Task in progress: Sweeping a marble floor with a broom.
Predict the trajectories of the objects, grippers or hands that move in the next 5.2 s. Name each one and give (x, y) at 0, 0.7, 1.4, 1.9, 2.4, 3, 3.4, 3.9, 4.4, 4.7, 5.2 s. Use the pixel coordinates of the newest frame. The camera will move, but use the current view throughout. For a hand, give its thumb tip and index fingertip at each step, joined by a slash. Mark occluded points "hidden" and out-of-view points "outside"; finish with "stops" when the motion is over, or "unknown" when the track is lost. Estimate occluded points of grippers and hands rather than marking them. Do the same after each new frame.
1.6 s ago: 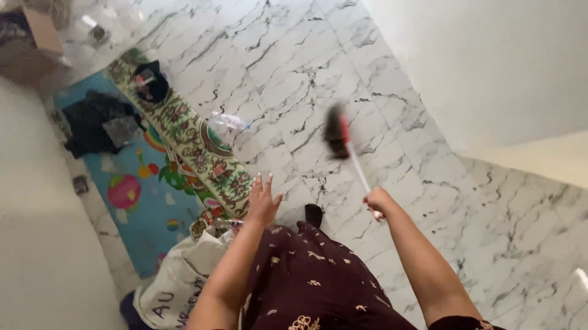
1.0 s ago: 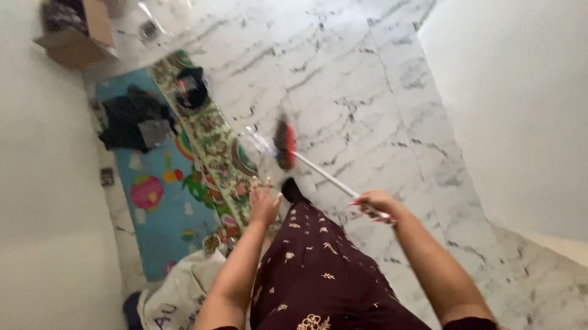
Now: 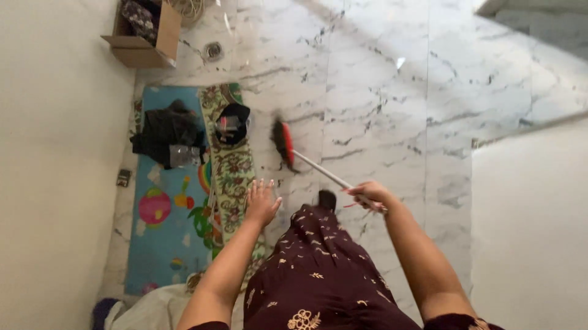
red broom with white handle: (308, 161) (271, 62) (308, 8) outside outside outside outside outside outside (496, 8) outside
left hand: (281, 198)/(270, 179) (257, 119)/(243, 107) (231, 62)/(221, 50) (231, 4)/outside outside outside outside outside outside outside outside
right hand: (348, 191)/(349, 195) (305, 98)/(315, 102) (311, 49)/(314, 53) (272, 1)/(276, 8) outside outside outside outside outside (459, 9)/(455, 7) outside

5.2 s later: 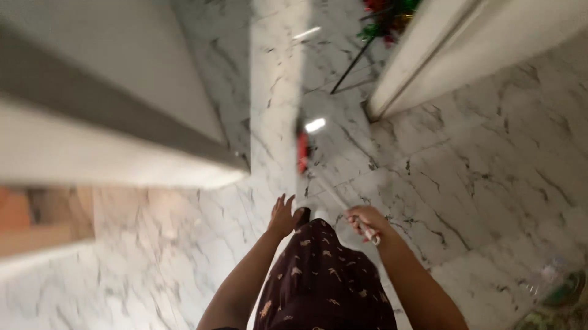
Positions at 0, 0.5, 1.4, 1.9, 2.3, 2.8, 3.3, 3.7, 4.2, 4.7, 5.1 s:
red broom with white handle: (317, 181) (411, 161) (486, 185) (519, 160) (547, 167) (545, 90) outside outside outside outside outside
left hand: (305, 210)/(295, 194) (312, 193)/(309, 177) (411, 202)/(409, 188) (457, 187)/(458, 160) (489, 154)/(492, 130) (502, 96)/(512, 78) (506, 84)/(513, 68) (563, 83)/(567, 69) outside outside outside
right hand: (352, 208)/(351, 213) (399, 198)/(402, 199) (500, 211)/(494, 216) (541, 209)/(528, 213) (562, 193)/(549, 201) (556, 131)/(550, 136) (586, 125)/(582, 125) outside outside outside outside

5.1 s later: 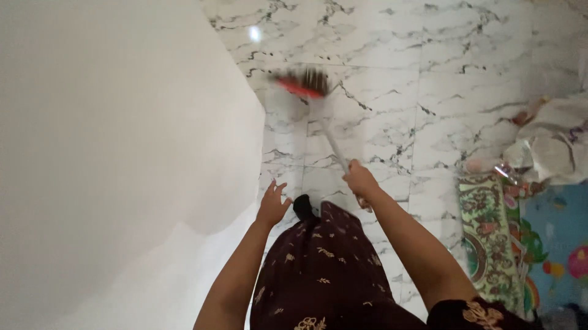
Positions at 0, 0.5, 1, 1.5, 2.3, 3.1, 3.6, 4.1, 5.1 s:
red broom with white handle: (324, 126) (386, 132) (430, 54) (436, 71) outside outside outside outside outside
left hand: (292, 199)/(287, 184) (333, 173)/(327, 157) (396, 135)/(392, 119) (402, 86)/(400, 73) (437, 18)/(436, 3) outside outside outside outside
right hand: (344, 178)/(351, 170) (359, 165)/(358, 167) (449, 117)/(449, 119) (424, 117)/(426, 124) (496, 44)/(497, 49) outside outside outside outside

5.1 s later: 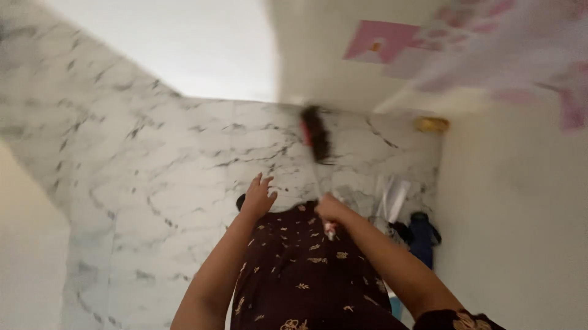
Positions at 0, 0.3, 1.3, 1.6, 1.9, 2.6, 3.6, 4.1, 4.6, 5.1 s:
red broom with white handle: (315, 167) (232, 162) (107, 188) (128, 211) (125, 115) (98, 242) (31, 322) outside outside outside
left hand: (276, 194)/(272, 177) (236, 211)/(227, 196) (157, 250)/(142, 245) (167, 229)/(150, 228) (169, 188)/(158, 192) (170, 238)/(160, 249) (87, 314)/(73, 327) (19, 291)/(12, 300) (15, 274)/(4, 274) (33, 309)/(26, 305)
right hand: (316, 206)/(318, 202) (280, 185)/(287, 186) (169, 209)/(175, 203) (170, 182)/(180, 181) (162, 106)/(169, 104) (124, 191)/(132, 188) (60, 282)/(69, 277) (21, 216)/(17, 211) outside/(5, 233) (46, 238)/(56, 226)

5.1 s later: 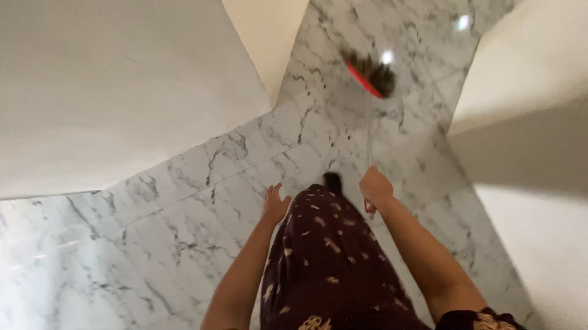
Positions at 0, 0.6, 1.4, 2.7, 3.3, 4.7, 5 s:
red broom with white handle: (369, 115) (388, 185) (451, 165) (410, 14) outside outside outside
left hand: (292, 196)/(281, 181) (348, 187)/(340, 170) (436, 164)/(423, 149) (360, 90)/(348, 86) (352, 18)/(339, 14) outside outside
right hand: (368, 178)/(375, 174) (428, 214)/(428, 218) (500, 202)/(497, 209) (428, 50)/(431, 57) outside outside outside

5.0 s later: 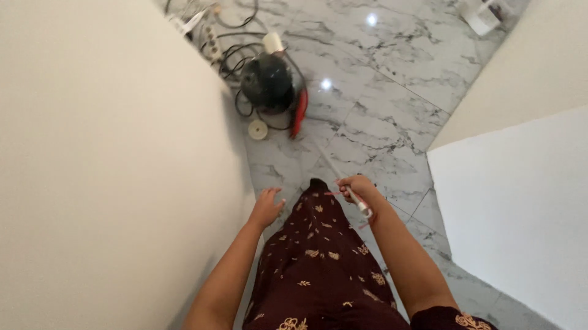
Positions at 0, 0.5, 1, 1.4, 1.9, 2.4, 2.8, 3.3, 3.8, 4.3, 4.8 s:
red broom with white handle: (317, 147) (397, 108) (364, 109) (387, 193) (336, 185) (373, 178) (389, 304) (386, 193) (412, 264) (393, 122) (454, 89)
left hand: (285, 201)/(280, 188) (317, 140)/(318, 126) (336, 102)/(348, 95) (332, 132)/(345, 132) (317, 115)/(329, 114) (333, 152)/(345, 149) (345, 205)/(362, 199) (338, 170)/(353, 151) (344, 175)/(360, 160) (349, 103)/(359, 89) (352, 79)/(358, 66)
right hand: (341, 179)/(342, 185) (376, 161)/(380, 164) (344, 147)/(340, 154) (309, 194)/(319, 210) (296, 166)/(292, 169) (336, 216)/(331, 219) (344, 281)/(337, 286) (361, 232)/(357, 236) (372, 264)/(367, 267) (367, 156)/(366, 154) (410, 111)/(413, 118)

